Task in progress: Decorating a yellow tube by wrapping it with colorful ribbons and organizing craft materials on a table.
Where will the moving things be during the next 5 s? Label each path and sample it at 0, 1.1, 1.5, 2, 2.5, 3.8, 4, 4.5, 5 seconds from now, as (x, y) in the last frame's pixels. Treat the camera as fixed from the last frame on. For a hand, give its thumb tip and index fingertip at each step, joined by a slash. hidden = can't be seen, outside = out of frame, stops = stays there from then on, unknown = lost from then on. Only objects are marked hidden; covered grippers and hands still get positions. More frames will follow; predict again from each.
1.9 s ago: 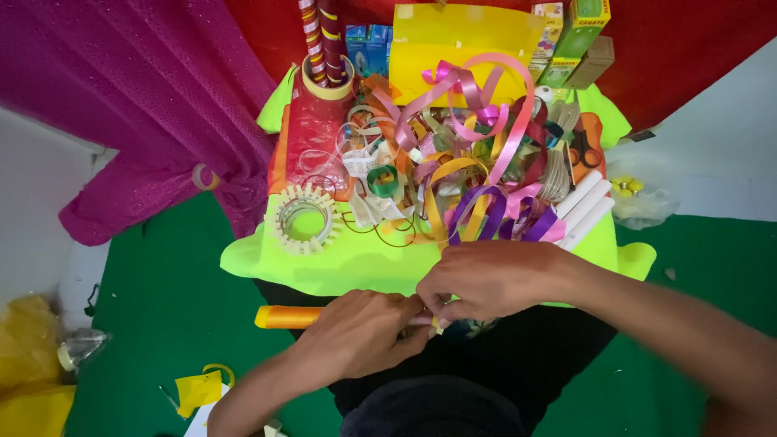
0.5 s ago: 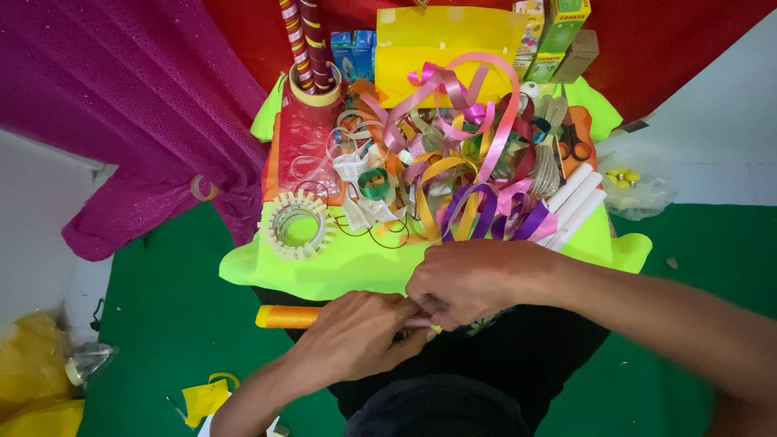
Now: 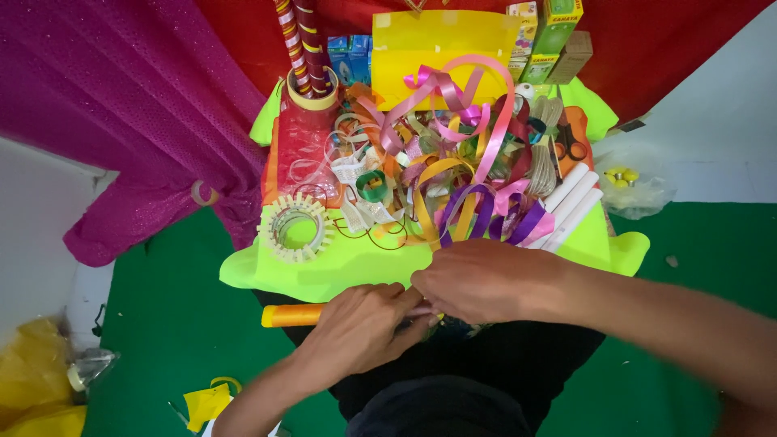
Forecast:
yellow tube wrapped in orange and pink: (352, 316) (366, 321) (367, 319) (377, 304) (378, 306) (384, 306) stops
left hand: (421, 324)/(410, 312) (440, 317)/(425, 297) (441, 307)/(424, 291) (444, 292)/(431, 276) (443, 294)/(429, 282) (439, 283)/(429, 268) (442, 286)/(430, 273) (441, 290)/(437, 272) (439, 292)/(437, 274)
right hand: (440, 304)/(450, 294) (450, 317)/(451, 315) (451, 310)/(453, 312) (451, 287)/(464, 299) (474, 277)/(452, 291) (441, 272)/(458, 287) (462, 270)/(456, 283) (444, 283)/(459, 290) (444, 290)/(458, 291)

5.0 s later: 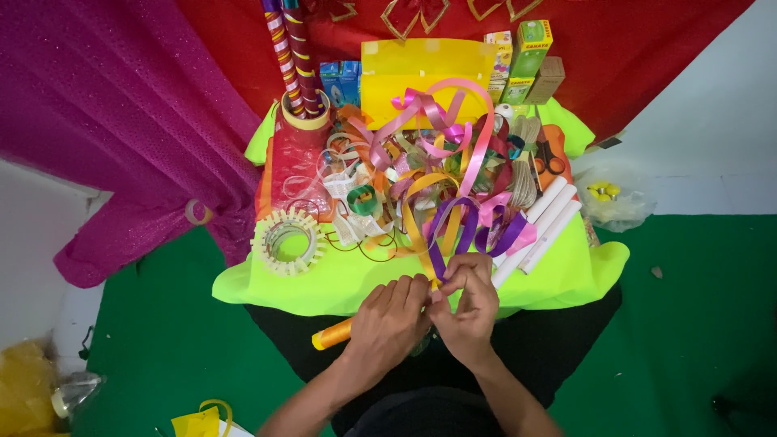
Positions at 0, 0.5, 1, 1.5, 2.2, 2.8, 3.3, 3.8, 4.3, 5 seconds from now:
left hand: (426, 301)/(423, 283) (430, 298)/(420, 288) (427, 301)/(420, 286) (428, 299)/(420, 288) (425, 305)/(416, 292) (430, 304)/(422, 295) (430, 306)/(419, 293) (430, 308)/(423, 294) (430, 306)/(421, 299) (430, 305)/(421, 285)
right hand: (430, 299)/(443, 299) (447, 283)/(445, 298) (429, 299)/(442, 299) (433, 283)/(441, 297) (425, 295)/(435, 297) (437, 298)/(436, 296) (429, 300)/(437, 296) (433, 306)/(433, 299) stops

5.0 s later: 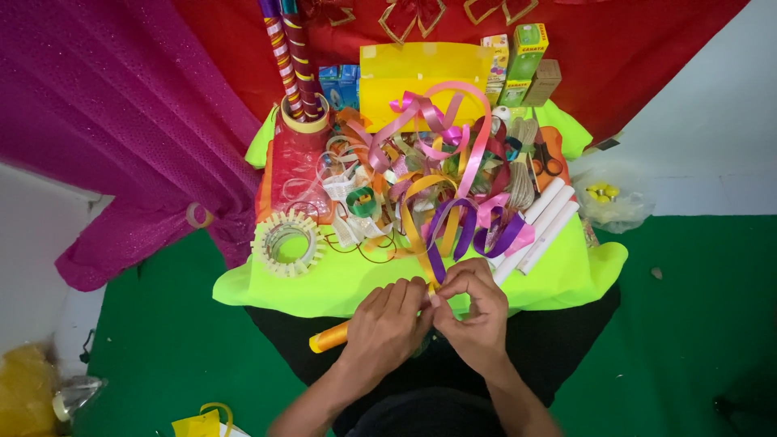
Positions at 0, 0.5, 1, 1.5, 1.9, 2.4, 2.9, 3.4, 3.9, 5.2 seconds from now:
yellow tube wrapped in orange and pink: (374, 317) (379, 314) (409, 308) (398, 331) (399, 335) (398, 335) (402, 336) (402, 340) (406, 336) (403, 333)
thin pale ribbon: hidden hidden (425, 320) (429, 321) (429, 322) (427, 321) (428, 306) (428, 305) (426, 301) (424, 307)
left hand: (429, 304)/(421, 285) (434, 300)/(425, 289) (423, 296)/(418, 303) (411, 290)/(427, 303) (401, 283)/(430, 301) (406, 284)/(428, 304) (426, 318)/(416, 293) (419, 310)/(422, 299) (435, 333)/(435, 294) (412, 320)/(419, 296)
right hand: (434, 303)/(440, 299) (431, 289)/(446, 304) (434, 304)/(434, 293) (430, 301)/(432, 303) (431, 300)/(433, 298) (432, 299)/(434, 299) (431, 301)/(432, 300) (432, 305)/(432, 303) (431, 303)/(436, 303) (428, 313)/(428, 312)

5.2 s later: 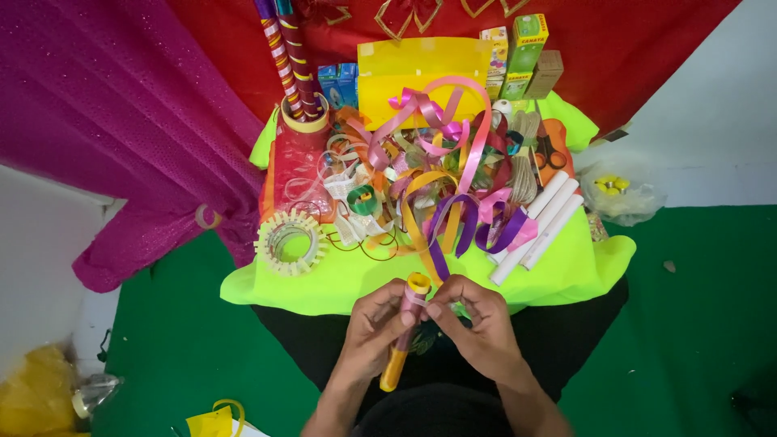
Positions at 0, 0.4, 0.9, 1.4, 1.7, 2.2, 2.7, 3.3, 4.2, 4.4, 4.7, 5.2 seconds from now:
left hand: (413, 318)/(420, 293) (418, 316)/(420, 290) (421, 322)/(418, 291) (419, 318)/(408, 278) (417, 321)/(412, 283) (425, 326)/(419, 297) (411, 325)/(414, 289) (416, 328)/(413, 296) stops

